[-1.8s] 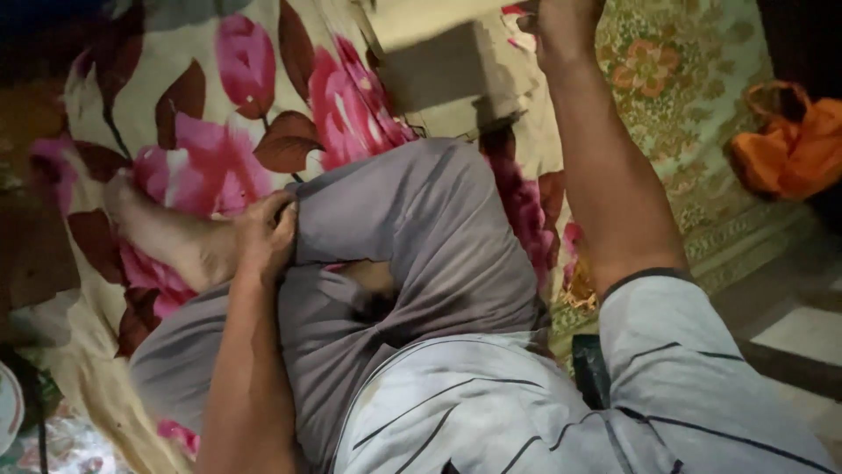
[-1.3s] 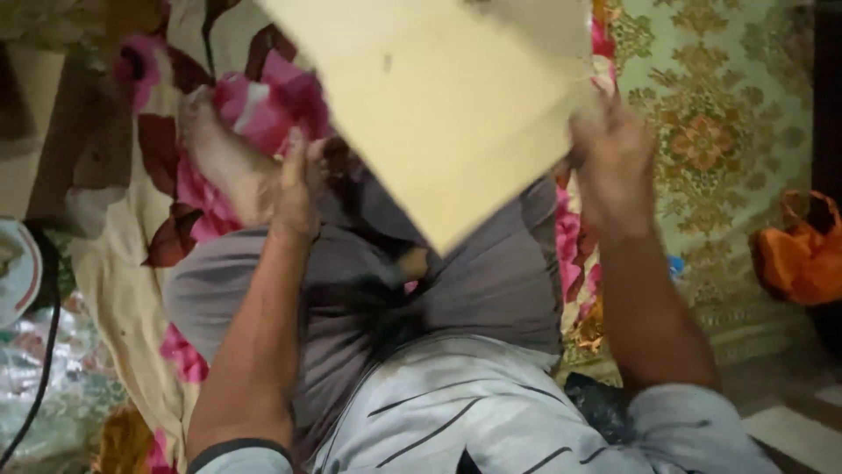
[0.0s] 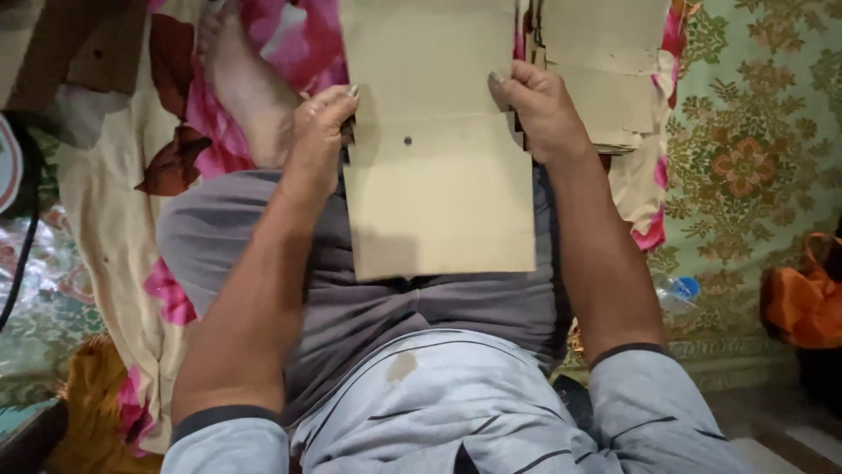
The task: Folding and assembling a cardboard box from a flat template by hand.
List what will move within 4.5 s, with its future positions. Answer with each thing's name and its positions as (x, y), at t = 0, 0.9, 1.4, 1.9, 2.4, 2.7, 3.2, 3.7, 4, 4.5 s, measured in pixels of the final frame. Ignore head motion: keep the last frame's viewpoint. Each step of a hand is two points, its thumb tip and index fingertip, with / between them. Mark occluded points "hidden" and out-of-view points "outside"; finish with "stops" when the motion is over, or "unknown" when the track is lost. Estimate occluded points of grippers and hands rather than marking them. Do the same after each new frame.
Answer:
tan cardboard box template: (437, 132) (453, 108) (469, 89) (481, 72) (458, 76) (450, 68) (436, 71) (434, 66) (374, 69) (442, 54)
left hand: (358, 98)/(366, 96) (379, 116)/(386, 124) (369, 98)/(351, 126) (379, 107)/(370, 133) (350, 87)/(352, 126) (352, 82)/(362, 86) (342, 79)/(328, 111) (334, 70)/(306, 56) (325, 69)/(309, 88) (325, 72)/(261, 48)
right hand: (492, 78)/(494, 88) (528, 56)/(544, 76) (553, 57)/(557, 54) (574, 45)/(584, 38) (551, 63)/(550, 61) (547, 59)/(538, 67) (521, 83)/(542, 109) (497, 97)/(497, 94) (479, 109)/(493, 83) (515, 90)/(515, 114)

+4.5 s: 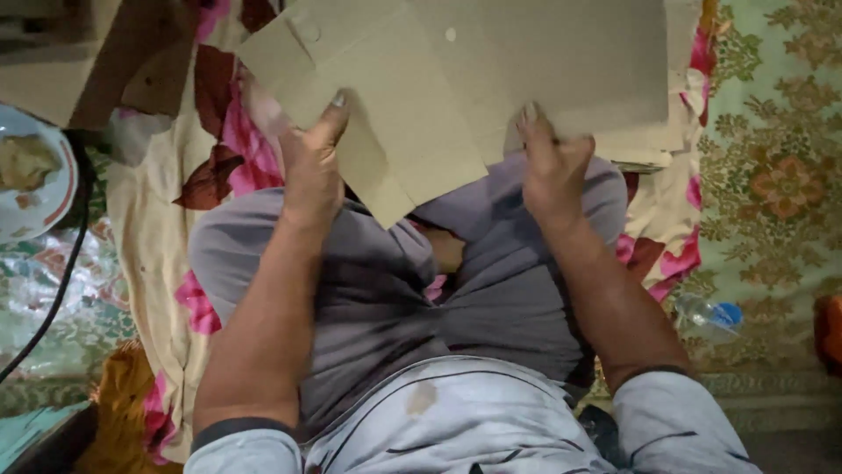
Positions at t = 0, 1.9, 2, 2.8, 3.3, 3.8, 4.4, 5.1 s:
tan cardboard box template: (454, 79) (425, 73) (426, 66) (364, 93) (335, 108) (328, 112) (343, 126) (387, 116)
left hand: (340, 98)/(283, 77) (298, 95)/(234, 76) (308, 97)/(244, 73) (325, 98)/(334, 111) (305, 93)/(311, 76) (300, 84)/(233, 63) (302, 97)/(292, 65) (306, 137)/(308, 131)
right hand: (528, 112)/(528, 135) (553, 156)/(546, 152) (566, 115)/(591, 81) (389, 23)/(384, 2) (321, 74)/(337, 74) (320, 72)/(325, 81) (309, 88)/(312, 84) (447, 127)/(463, 89)

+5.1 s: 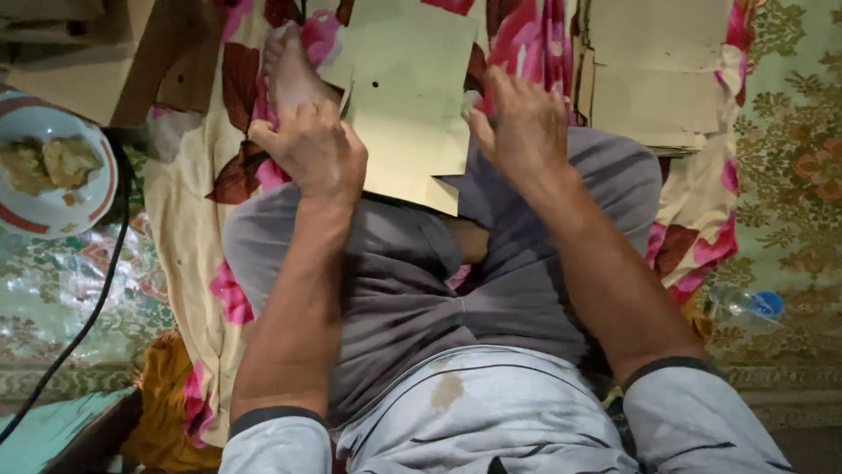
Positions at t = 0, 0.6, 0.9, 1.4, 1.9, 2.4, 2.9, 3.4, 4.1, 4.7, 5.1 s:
tan cardboard box template: (408, 105) (438, 133) (461, 178) (483, 214) (482, 204) (487, 210) (485, 207) (474, 200) (480, 207) stops
left hand: (327, 129)/(330, 123) (371, 181)/(368, 177) (413, 265)/(401, 262) (443, 290)/(438, 288) (441, 268)/(428, 251) (461, 283)/(442, 262) (519, 253)/(517, 246) (508, 252)/(509, 252) (507, 255)/(514, 255) (509, 259)/(514, 265) (505, 262)/(506, 266)
right hand: (468, 114)/(484, 75) (503, 151)/(517, 84) (562, 197)/(576, 155) (551, 266)/(548, 257) (520, 276)/(528, 256) (521, 275)/(524, 258) (522, 282)/(530, 262) (548, 291)/(565, 270) (534, 306)/(546, 286) (536, 289)/(542, 271) (522, 302)/(533, 272)

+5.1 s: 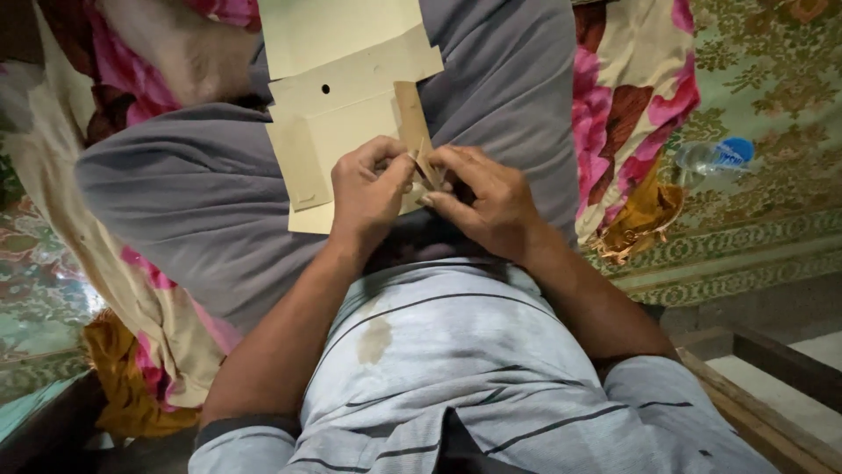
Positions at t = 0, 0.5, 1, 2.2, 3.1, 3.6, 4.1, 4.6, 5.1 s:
tan cardboard box template: (353, 100) (349, 94) (347, 83) (356, 118) (355, 127) (359, 121) (384, 107) stops
left hand: (409, 155)/(412, 160) (406, 147)/(411, 155) (424, 148)/(416, 153) (364, 204)/(360, 222) (360, 209)/(369, 235) (389, 232)/(385, 213) (450, 228)/(453, 226) (460, 220)/(444, 205) (436, 206)/(433, 216)
right hand: (426, 192)/(428, 154) (432, 173)/(436, 119) (419, 162)/(427, 110) (448, 138)/(441, 122) (402, 205)/(403, 165) (406, 197)/(414, 158) (448, 151)/(472, 146) (445, 159)/(468, 159) (472, 136)/(478, 146)

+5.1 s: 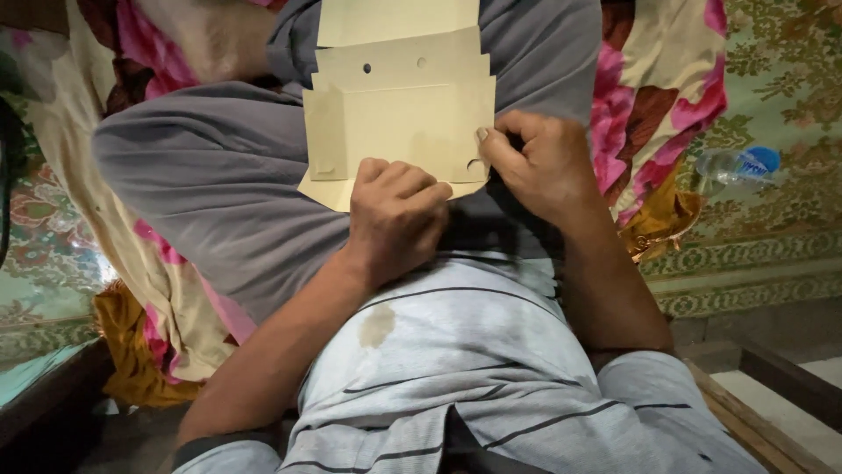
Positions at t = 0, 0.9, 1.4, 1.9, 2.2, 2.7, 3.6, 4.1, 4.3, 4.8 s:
left hand: (446, 198)/(442, 208) (467, 198)/(470, 209) (431, 164)/(432, 167) (438, 165)/(436, 177) (438, 163)/(436, 177) (429, 158)/(432, 177) (427, 156)/(433, 169) (423, 154)/(427, 178) (423, 156)/(426, 179) (428, 180)/(429, 176)
right hand: (487, 128)/(493, 139) (476, 157)/(476, 124) (482, 147)/(473, 123) (464, 176)/(468, 155) (475, 168)/(470, 165) (469, 171)/(459, 173) (462, 169)/(454, 173) (450, 173)/(448, 170) stops

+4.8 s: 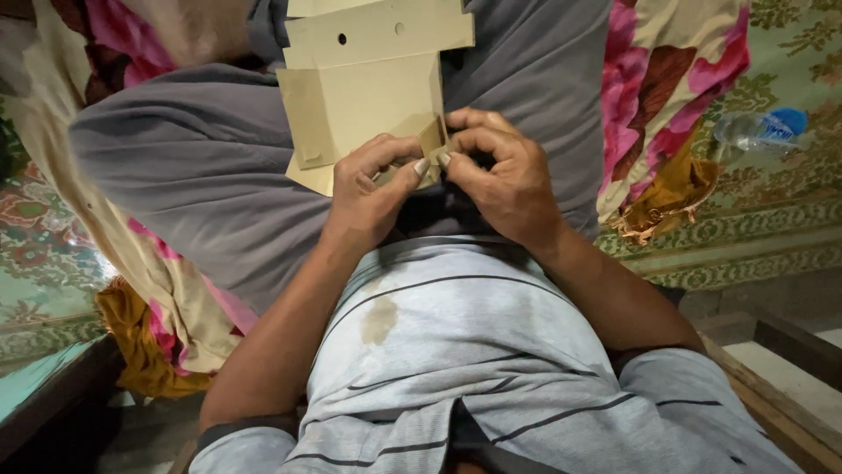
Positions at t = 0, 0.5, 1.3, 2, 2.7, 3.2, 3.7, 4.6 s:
left hand: (425, 164)/(426, 159) (426, 165)/(429, 162) (422, 152)/(419, 165) (418, 151)/(423, 162) (426, 162)/(424, 171) (427, 170)/(414, 180) (428, 171)/(419, 177) (424, 169)/(423, 178)

